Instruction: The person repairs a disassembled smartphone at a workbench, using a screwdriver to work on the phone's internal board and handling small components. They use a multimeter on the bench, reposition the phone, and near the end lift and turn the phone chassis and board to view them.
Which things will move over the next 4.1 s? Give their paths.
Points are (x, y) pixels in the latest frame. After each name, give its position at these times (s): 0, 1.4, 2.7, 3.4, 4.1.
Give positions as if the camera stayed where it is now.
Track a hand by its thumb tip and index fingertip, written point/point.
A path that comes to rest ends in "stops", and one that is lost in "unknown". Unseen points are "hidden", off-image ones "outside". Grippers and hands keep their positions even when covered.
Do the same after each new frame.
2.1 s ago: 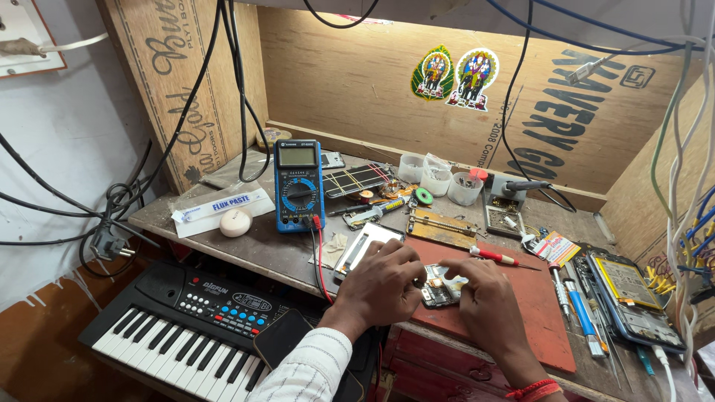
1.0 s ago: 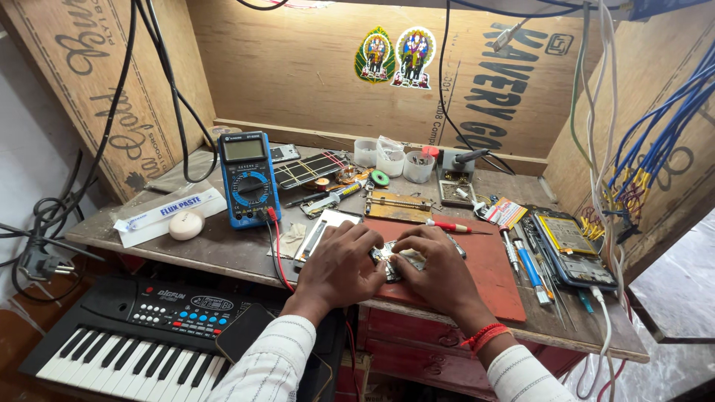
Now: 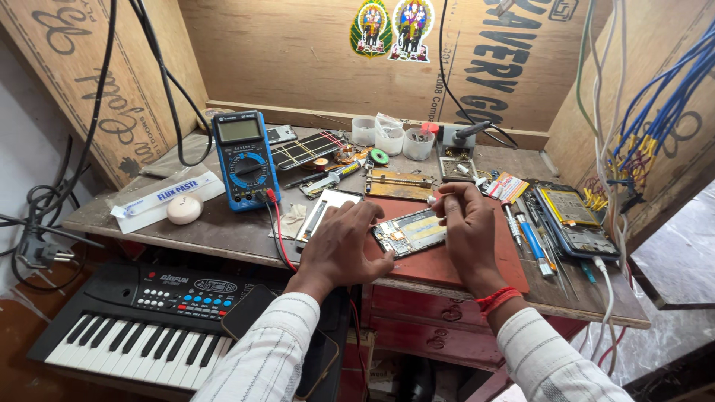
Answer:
right hand: (446, 197)/(439, 193) (433, 204)/(431, 200) (429, 210)/(425, 207) (483, 199)/(492, 185) (474, 194)/(477, 187)

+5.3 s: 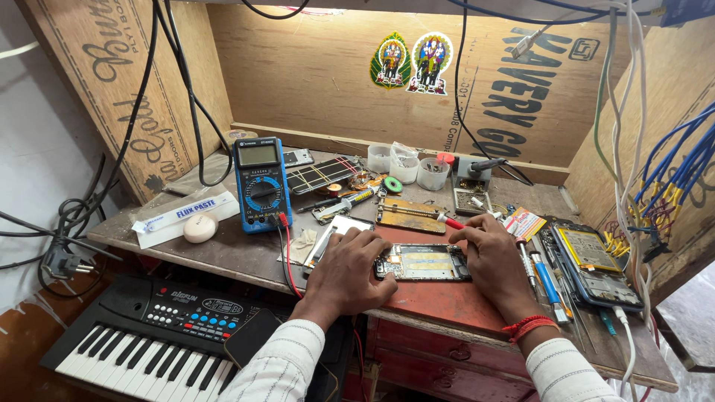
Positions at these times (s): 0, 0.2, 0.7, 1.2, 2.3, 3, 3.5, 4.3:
red precision screwdriver: (456, 224) (454, 229) (490, 217) (482, 223) stops
right hand: (467, 239)/(453, 239) (461, 245)/(450, 244) (486, 221)/(512, 198) (471, 227)/(495, 206) stops

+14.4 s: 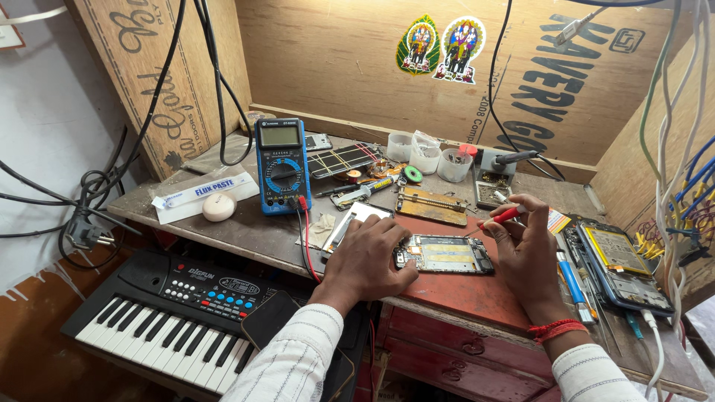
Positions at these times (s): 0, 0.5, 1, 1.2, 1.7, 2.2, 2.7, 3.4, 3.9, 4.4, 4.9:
red precision screwdriver: (503, 216) (501, 217) (500, 216) (496, 218) (491, 220) (488, 221) (487, 220) (487, 222) (533, 213) (523, 217) (526, 212)
left hand: (411, 266)/(402, 241) (412, 266)/(403, 241) (410, 265)/(403, 240) (411, 265)/(402, 240) (411, 266)/(402, 241) (412, 264)/(403, 240) (412, 264)/(403, 240) (412, 265)/(403, 240) (414, 271)/(401, 214) stops
right hand: (490, 222)/(512, 198) (488, 224)/(509, 200) (486, 223)/(509, 199) (482, 225)/(507, 204) (481, 226)/(499, 205) (481, 227)/(493, 206) (479, 227)/(492, 210) (483, 227)/(491, 212) (525, 207)/(546, 189) (523, 213)/(532, 186) (518, 210)/(533, 191)

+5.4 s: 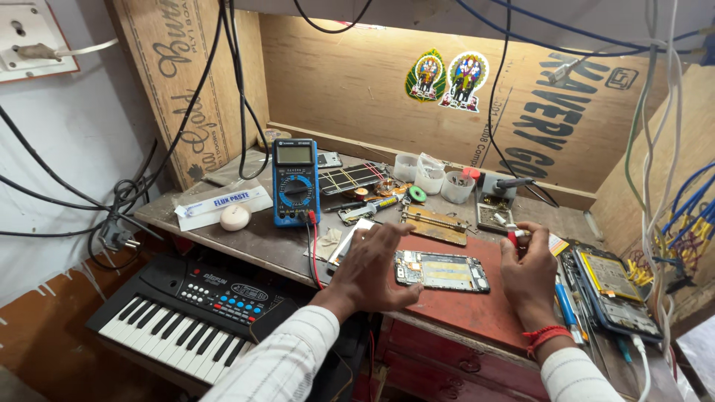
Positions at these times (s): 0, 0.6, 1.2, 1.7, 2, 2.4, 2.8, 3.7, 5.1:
red precision screwdriver: (514, 238) (509, 238) (506, 238) (505, 239) (503, 239) (503, 239) (503, 239) (510, 240) (460, 247)
silver-backed phone display panel: (353, 240) (367, 245) (368, 246) (370, 244) (372, 244) (374, 244) (371, 237) (385, 202) (393, 226)
left hand: (415, 286)/(408, 227) (364, 245)/(340, 232) (367, 260)/(339, 225) (377, 262)/(345, 223) (380, 268)/(346, 216) (379, 267)/(350, 226) (373, 265)/(348, 218) (380, 208)/(375, 199) (416, 235)/(384, 212)
right hand: (505, 238)/(521, 226) (500, 239)/(517, 228) (497, 241)/(515, 229) (495, 241)/(511, 228) (496, 241)/(511, 230) (495, 241)/(509, 230) (495, 241)/(508, 231) (512, 231)/(507, 231) (444, 297)/(448, 254)

